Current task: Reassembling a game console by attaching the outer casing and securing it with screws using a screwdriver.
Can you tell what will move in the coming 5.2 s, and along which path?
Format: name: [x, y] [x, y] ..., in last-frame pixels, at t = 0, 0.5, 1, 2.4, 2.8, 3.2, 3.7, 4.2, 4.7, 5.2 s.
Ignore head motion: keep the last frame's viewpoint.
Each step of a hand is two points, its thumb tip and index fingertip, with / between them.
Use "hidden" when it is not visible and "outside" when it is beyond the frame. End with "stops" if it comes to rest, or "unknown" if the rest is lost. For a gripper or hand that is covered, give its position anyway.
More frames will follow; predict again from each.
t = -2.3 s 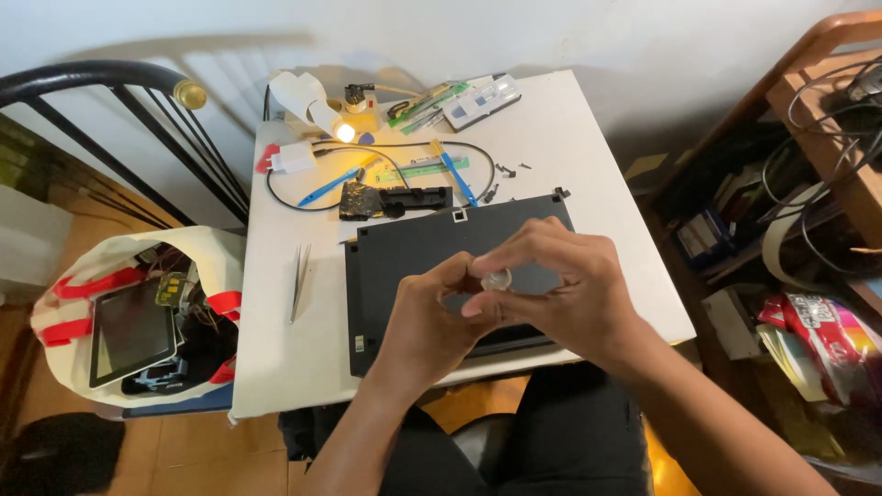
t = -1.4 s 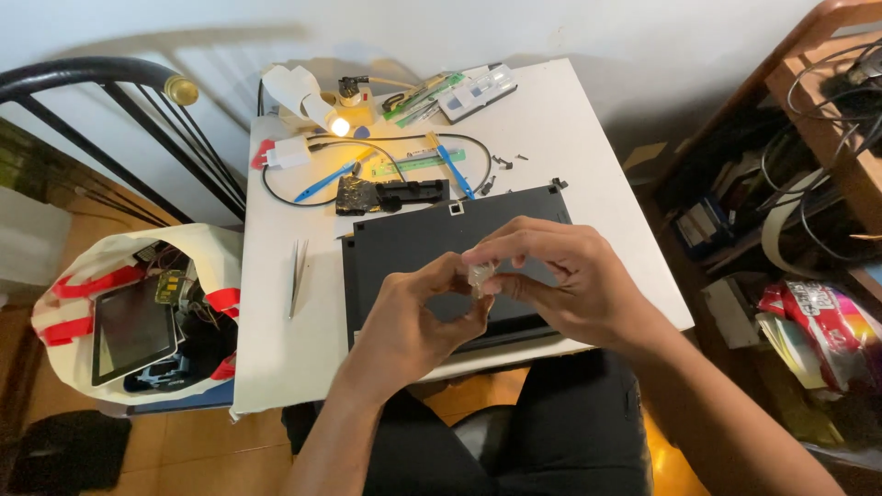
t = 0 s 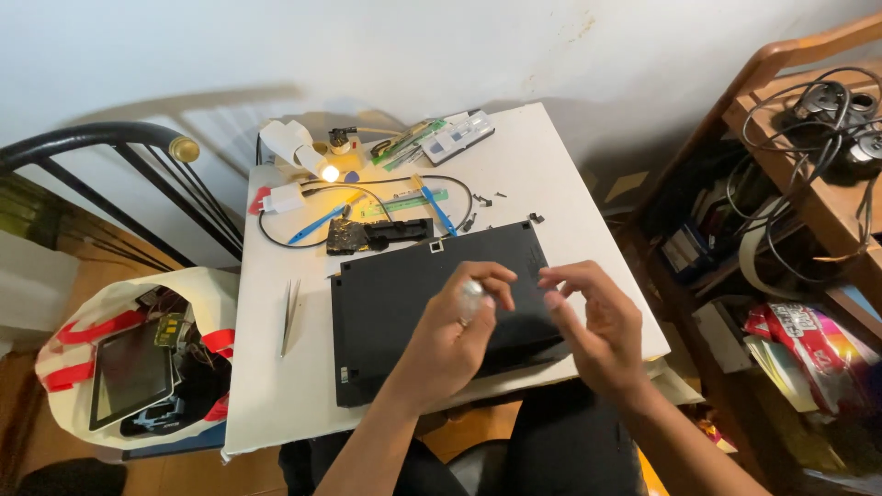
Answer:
black game console: [444, 311] [449, 305] [468, 336] stops
clear-handled screwdriver: [469, 299] [327, 330] [342, 381] [344, 377] [343, 378] [341, 376] [340, 377] [313, 362] [254, 288] [289, 249]
left hand: [493, 301]/[513, 282] [350, 311]/[343, 311] [366, 348]/[364, 354] [363, 345]/[362, 342] [366, 347]/[359, 341] [363, 346]/[359, 343] [364, 346]/[360, 343] [336, 343]/[339, 336] [261, 276]/[244, 259] [299, 242]/[290, 222]
right hand: [550, 295]/[541, 274] [556, 287]/[544, 268] [572, 260]/[559, 256] [354, 288]/[349, 288] [351, 289]/[357, 300] [349, 283]/[354, 292] [350, 281]/[357, 300] [362, 285]/[359, 296] [366, 279]/[361, 280] [366, 293]/[356, 289]

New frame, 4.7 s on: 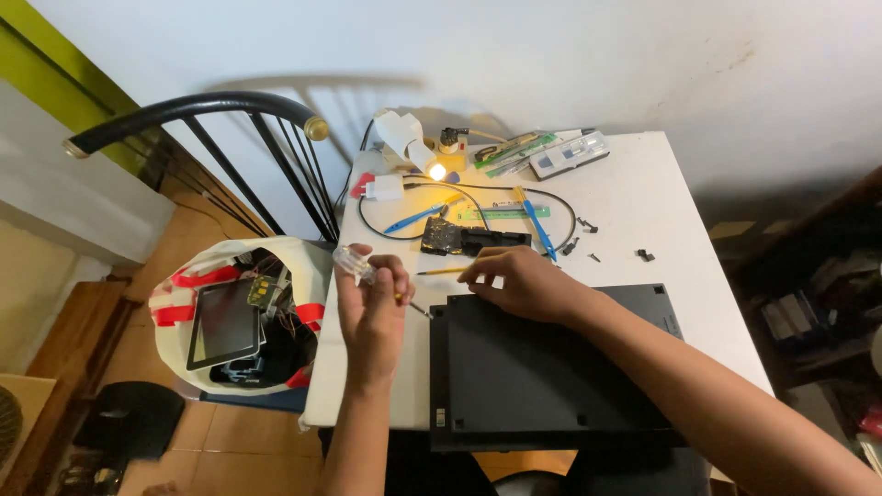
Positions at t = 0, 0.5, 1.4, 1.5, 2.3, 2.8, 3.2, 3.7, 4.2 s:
clear-handled screwdriver: [375, 280] [415, 248] [424, 254] [422, 255] [428, 295] [412, 281] [418, 273] [446, 253] [442, 258]
left hand: [384, 270]/[369, 249] [427, 244]/[419, 222] [436, 251]/[434, 228] [435, 253]/[430, 229] [447, 302]/[435, 253] [425, 283]/[402, 238] [436, 279]/[422, 233] [449, 268]/[465, 241] [455, 264]/[451, 237]
right hand: [472, 289]/[465, 289] [471, 303]/[459, 297] [464, 306]/[458, 296] [464, 308]/[459, 299] [471, 316]/[469, 312] [468, 314]/[461, 301] [467, 304]/[453, 287] [442, 233]/[420, 215] [429, 239]/[414, 217]

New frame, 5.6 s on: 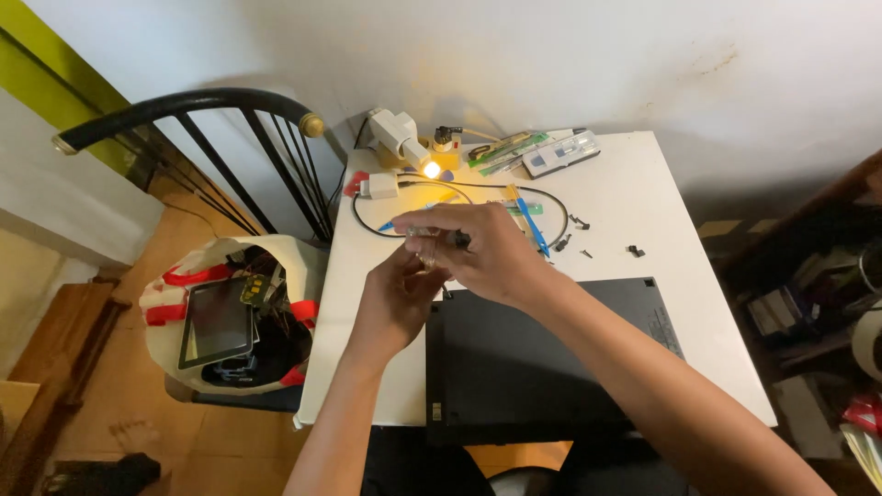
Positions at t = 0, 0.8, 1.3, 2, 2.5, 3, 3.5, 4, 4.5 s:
left hand: [447, 268]/[450, 254] [439, 260]/[441, 240] [440, 264]/[451, 251] [441, 262]/[446, 256] [461, 260]/[462, 286] [459, 261]/[445, 258] [459, 253]/[470, 261] [453, 259]/[450, 252] [437, 263]/[443, 251]
right hand: [408, 243]/[395, 221] [403, 241]/[413, 217] [414, 238]/[399, 226] [416, 240]/[390, 210] [413, 238]/[391, 218] [423, 249]/[409, 220] [414, 237]/[399, 218] [426, 241]/[398, 228] [412, 230]/[401, 209]

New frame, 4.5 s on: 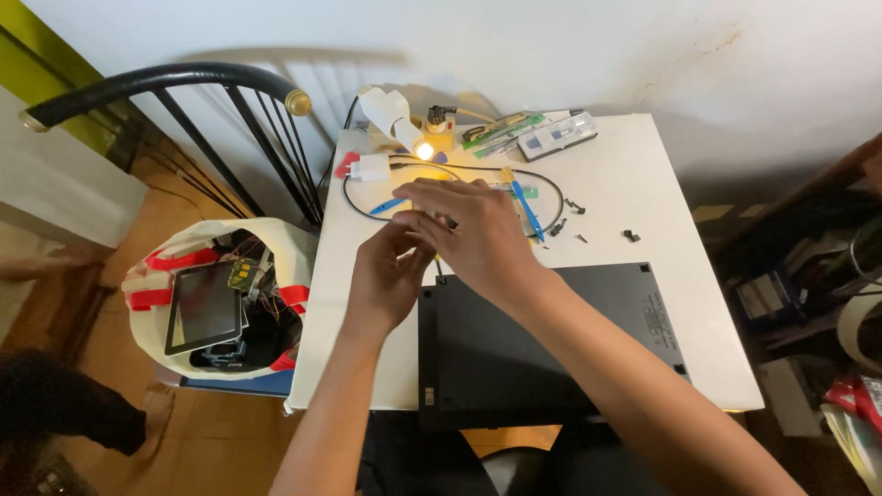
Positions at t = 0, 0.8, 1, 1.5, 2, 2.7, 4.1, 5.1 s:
black game console: [550, 346] [550, 346] [550, 346] [550, 346] [550, 346] [550, 346] [558, 348] [563, 332]
clear-handled screwdriver: [433, 244] [430, 227] [440, 244] [437, 228] [429, 226] [450, 222] [598, 245] [703, 291]
left hand: [431, 248]/[437, 237] [450, 245]/[442, 231] [457, 247]/[454, 239] [453, 243]/[443, 236] [446, 241]/[456, 244] [457, 248]/[463, 236] [446, 374]/[444, 330] [455, 332]/[449, 368]
right hand: [404, 214]/[393, 192] [412, 221]/[419, 193] [417, 221]/[402, 210] [400, 211]/[409, 199] [420, 213]/[409, 187] [442, 207]/[443, 176] [574, 271]/[587, 223] [693, 289]/[671, 280]

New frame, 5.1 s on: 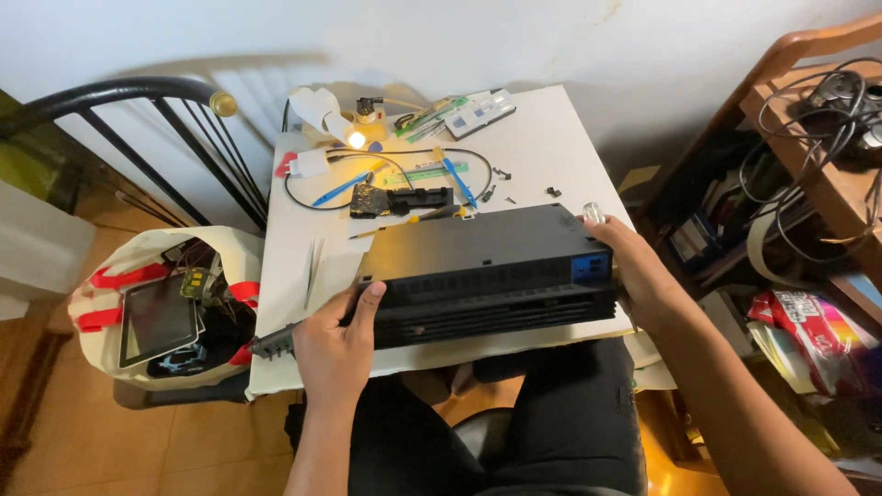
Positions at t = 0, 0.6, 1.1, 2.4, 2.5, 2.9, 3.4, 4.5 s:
black game console: [485, 276] [486, 274] [480, 273] [482, 298] [482, 286] [489, 297] [501, 295] [508, 293]
clear-handled screwdriver: [595, 220] [603, 226] [604, 228] [633, 288] [646, 289] [646, 308] [656, 283] [652, 267]
black plastic port module: [274, 343] [274, 343] [274, 343] [274, 343] [274, 343] [274, 343] [274, 343] [297, 337]
left hand: [379, 281]/[381, 317] [376, 273]/[357, 274] [408, 329]/[359, 271] [404, 378]/[350, 297] [406, 378]/[346, 285] [377, 334]/[364, 296] [402, 338]/[380, 277] [259, 321]/[296, 317]
right hand: [583, 218]/[572, 218] [574, 228]/[569, 210] [585, 238]/[581, 218] [589, 317]/[583, 283] [594, 318]/[597, 299] [598, 307]/[601, 307] [605, 329]/[636, 201] [597, 316]/[606, 228]

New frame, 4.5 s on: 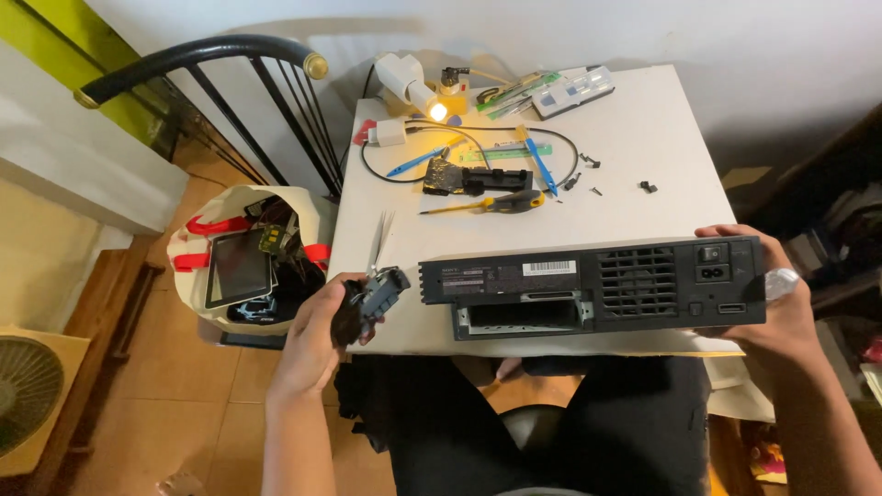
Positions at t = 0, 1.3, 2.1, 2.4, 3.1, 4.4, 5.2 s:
black game console: [593, 289] [584, 289] [584, 287] [584, 286] [577, 287] [569, 277] [577, 277]
clear-handled screwdriver: [779, 284] [773, 284] [773, 283] [774, 284] [773, 280] [754, 292] [764, 287]
black plastic port module: [369, 303] [544, 323] [536, 344] [548, 335] [533, 418] [525, 294] [524, 290]
left hand: [337, 283]/[369, 283] [526, 347]/[545, 303] [533, 365]/[538, 323] [539, 364]/[550, 318] [532, 444]/[540, 391] [537, 339]/[548, 293] [490, 287]/[496, 275]
right hand: [697, 329]/[723, 231] [694, 327]/[720, 231] [694, 326]/[721, 230] [697, 325]/[720, 229] [692, 325]/[719, 224] [677, 329]/[705, 237] [685, 324]/[711, 231]

